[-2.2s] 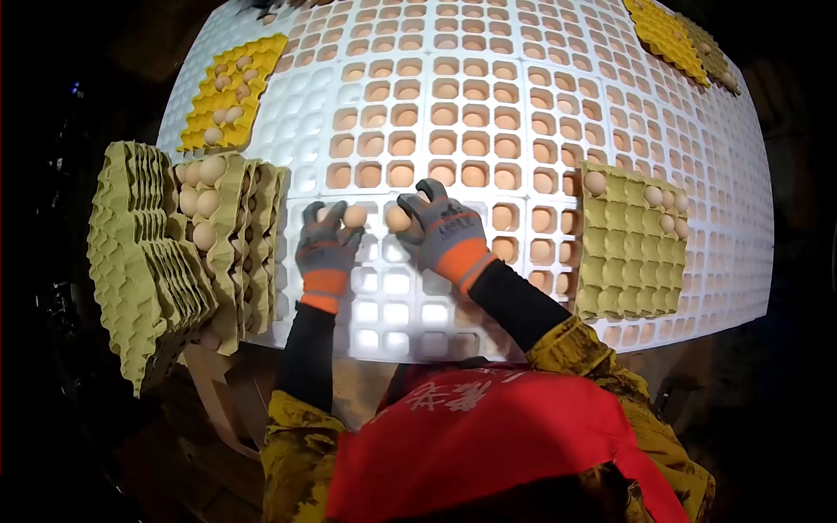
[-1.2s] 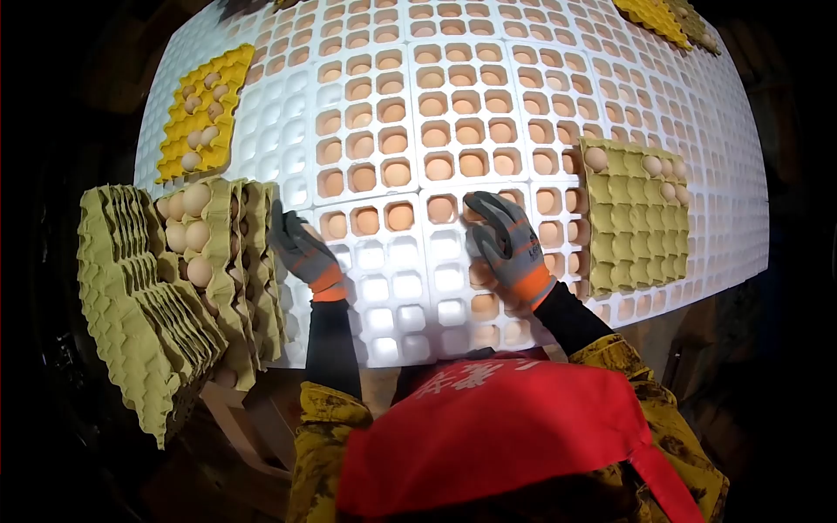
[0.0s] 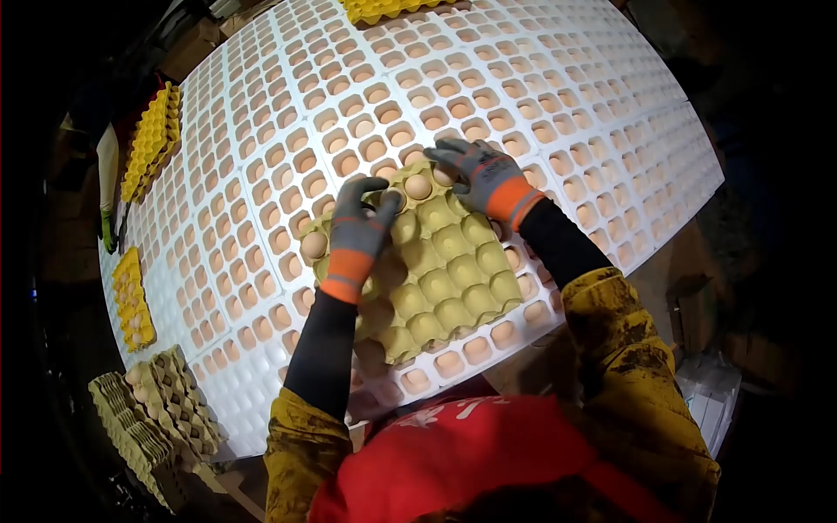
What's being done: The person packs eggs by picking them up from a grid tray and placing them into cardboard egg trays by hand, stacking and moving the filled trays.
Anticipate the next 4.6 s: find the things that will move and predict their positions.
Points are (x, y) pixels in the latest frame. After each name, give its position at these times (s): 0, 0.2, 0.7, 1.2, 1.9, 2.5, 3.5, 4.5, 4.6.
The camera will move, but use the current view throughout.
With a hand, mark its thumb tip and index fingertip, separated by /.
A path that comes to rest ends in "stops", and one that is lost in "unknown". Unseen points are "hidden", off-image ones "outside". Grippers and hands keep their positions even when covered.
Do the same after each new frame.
green cardboard egg tray: (421, 265) (421, 265) (421, 265) (421, 265) (421, 265) (421, 265) (421, 265) (429, 239) (417, 234)
single brown egg: (314, 245) (314, 245) (273, 266) (286, 266) (286, 266) (286, 266) (243, 399) hidden hidden
handful of brown eggs: (382, 200) (391, 192) (315, 243) (223, 350) (220, 376) (227, 377) hidden hidden hidden
handful of brown eggs: (447, 171) (474, 153) (418, 186) (312, 339) (261, 364) (252, 401) hidden hidden hidden
left hand: (397, 205)/(388, 184) (388, 198)/(382, 173) (329, 257)/(307, 225) (217, 365)/(212, 348) (226, 382)/(214, 370) (220, 379)/(215, 367) (206, 390)/(203, 375) (258, 393)/(237, 388) (272, 391)/(257, 374)
right hand: (452, 182)/(437, 159) (479, 163)/(469, 131) (426, 199)/(421, 171) (316, 354)/(313, 317) (266, 368)/(252, 350) (255, 408)/(237, 397) (247, 414)/(230, 395) (509, 261)/(512, 241) (514, 265)/(509, 241)

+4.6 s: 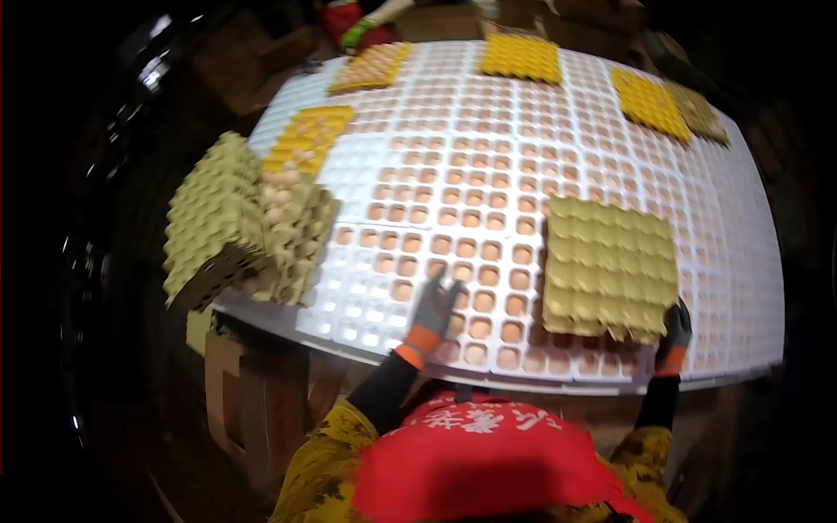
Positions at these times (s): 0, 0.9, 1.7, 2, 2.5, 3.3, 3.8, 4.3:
stack of empty green egg trays: (213, 220) (184, 194) (212, 221) (168, 231) (157, 322) (197, 324) (190, 321) (190, 321)
left hand: (458, 290)/(445, 272) (141, 316)/(140, 305) (174, 298)/(181, 283) (142, 333)/(148, 308) (164, 360)/(157, 359) (205, 361)/(209, 362) (196, 314)/(199, 306) (206, 235)/(224, 233)
right hand: (675, 309)/(673, 297) (187, 193)/(192, 149) (223, 204)/(228, 204) (202, 208)/(203, 200) (151, 305)/(152, 303) (192, 303)/(196, 288) (185, 342)/(186, 331) (283, 260)/(301, 249)

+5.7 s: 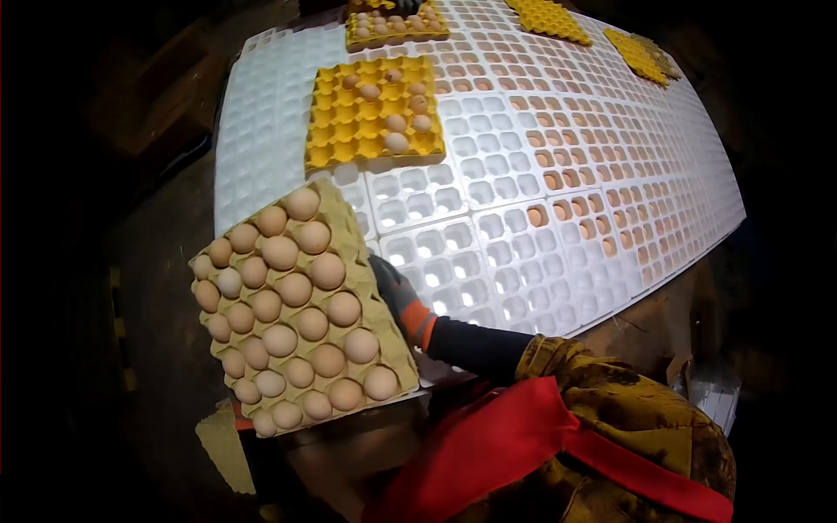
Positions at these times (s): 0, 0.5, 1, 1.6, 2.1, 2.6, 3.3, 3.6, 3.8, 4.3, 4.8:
stack of filled green egg trays: (307, 316) (306, 322) (327, 303) stops
green cardboard tray of eggs: (296, 311) (304, 315) (617, 239) (668, 208) stops
handful of brown eggs: hidden hidden hidden (666, 250) (666, 251) (670, 240) (654, 223) (650, 231) (550, 270) (516, 255) (517, 227)
handful of brown eggs: hidden hidden hidden (675, 243) (668, 244) (673, 230) (657, 203) (688, 206) (618, 253) (572, 257) (599, 264)
right hand: (373, 262)/(366, 255) (367, 293)/(375, 265) (674, 230)/(653, 218) (688, 198)/(682, 191) (696, 250)/(693, 236) (704, 233)/(703, 221) (687, 212)/(680, 202) (714, 203)/(702, 194) (660, 242)/(642, 235) (596, 259)/(586, 237) (622, 257)/(621, 236)

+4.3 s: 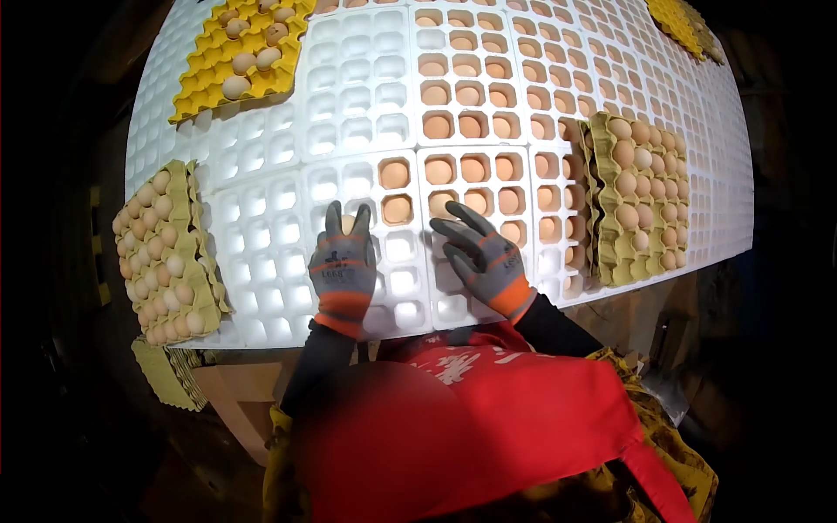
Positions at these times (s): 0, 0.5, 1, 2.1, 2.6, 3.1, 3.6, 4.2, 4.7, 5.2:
handful of brown eggs: (348, 224) (355, 187) (380, 193) (380, 193) (380, 193) (380, 193) (380, 193) (380, 193) hidden hidden
handful of brown eggs: (458, 233) (500, 251) hidden hidden hidden hidden hidden hidden hidden hidden
handful of brown eggs: hidden hidden (649, 216) (635, 168) (655, 164) (424, 308) (438, 275) (490, 290) hidden hidden
handful of brown eggs: hidden hidden (670, 207) (673, 180) (669, 166) (606, 270) (528, 284) (579, 301) hidden hidden
left hand: (364, 239)/(366, 206) (373, 182)/(378, 159) (614, 242)/(634, 218) (642, 153)/(626, 126) (667, 176)/(642, 154) (427, 312)/(411, 286) (448, 294)/(441, 266) (494, 287)/(497, 265) (523, 307)/(529, 284) (681, 254)/(692, 237)
right hand: (450, 255)/(437, 221) (505, 260)/(509, 230) (669, 258)/(674, 238) (651, 198)/(653, 178) (660, 168)/(658, 153) (602, 278)/(588, 253) (523, 290)/(534, 266) (557, 288)/(567, 266) (660, 320)/(670, 300) (715, 269)/(708, 254)

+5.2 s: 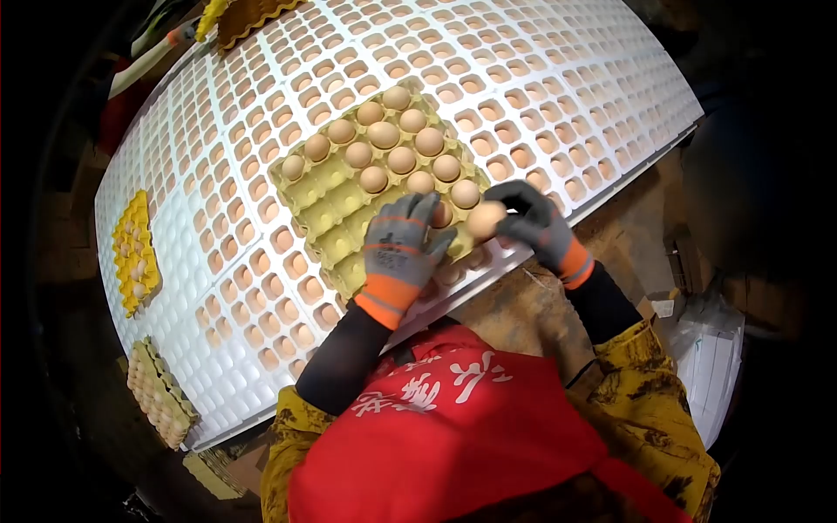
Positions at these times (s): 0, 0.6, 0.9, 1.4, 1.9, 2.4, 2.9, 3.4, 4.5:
handful of brown eggs: (434, 212) (418, 177) (398, 160) (421, 154) (210, 388) (250, 397) (221, 403) hidden hidden
handful of brown eggs: (488, 218) (524, 183) (474, 186) (512, 228) (337, 350) (256, 397) (213, 377) hidden hidden
handful of brown eggs: hidden hidden hidden hidden hidden hidden hidden (325, 181) (316, 137)
handful of brown eggs: hidden hidden hidden hidden hidden hidden hidden (360, 169) (462, 100)
left hand: (439, 230)/(437, 199) (435, 201)/(420, 168) (402, 166)/(412, 131) (453, 173)/(430, 157) (202, 387)/(208, 374) (264, 402)/(253, 388) (233, 394)/(211, 379) (230, 349)/(218, 331) (309, 132)/(319, 109)
right hand: (503, 215)/(487, 199) (525, 192)/(505, 168) (476, 207)/(467, 179) (512, 244)/(504, 204) (350, 363)/(342, 339) (276, 398)/(259, 386) (223, 381)/(208, 364) (380, 232)/(374, 202) (471, 100)/(450, 83)

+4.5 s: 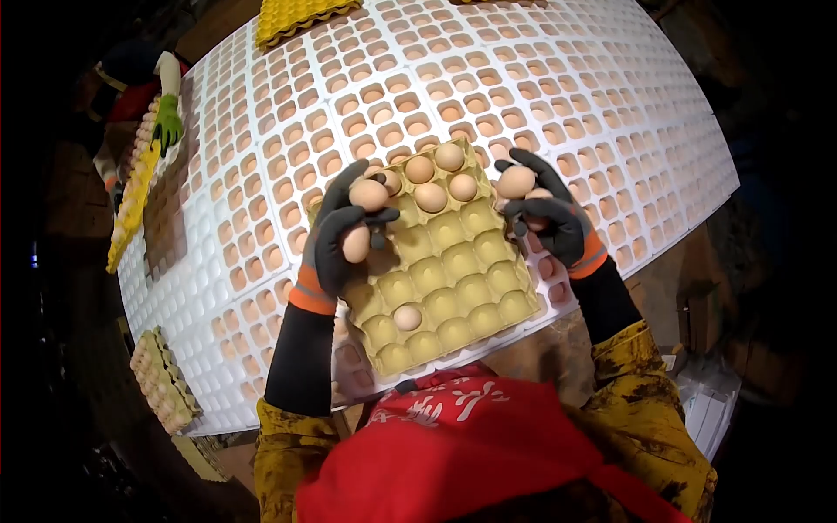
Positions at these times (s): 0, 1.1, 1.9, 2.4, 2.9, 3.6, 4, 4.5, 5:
handful of brown eggs: (365, 209) (193, 323) (177, 270) hidden hidden hidden hidden hidden hidden
handful of brown eggs: (524, 194) (212, 314) (195, 256) hidden hidden hidden hidden hidden hidden
handful of brown eggs: hidden (341, 204) (341, 204) (341, 204) (338, 197) (316, 206) (214, 293) (188, 236) (195, 216)
handful of brown eggs: hidden (433, 162) (433, 162) (433, 162) (477, 164) (386, 165) (259, 195) (198, 211) (194, 206)
left hand: (358, 204)/(370, 171) (202, 324)/(189, 321) (178, 258)/(169, 244) (257, 251)/(247, 221) (337, 229)/(332, 195) (306, 202)/(319, 188) (197, 281)/(215, 276) (186, 239)/(178, 227) (193, 213)/(187, 199)
right hand: (534, 198)/(515, 169) (214, 327)/(210, 300) (190, 258)/(184, 244) (426, 193)/(422, 153) (456, 166)/(455, 136) (394, 200)/(376, 168) (241, 201)/(244, 186) (185, 229)/(185, 216) (183, 212)/(179, 199)

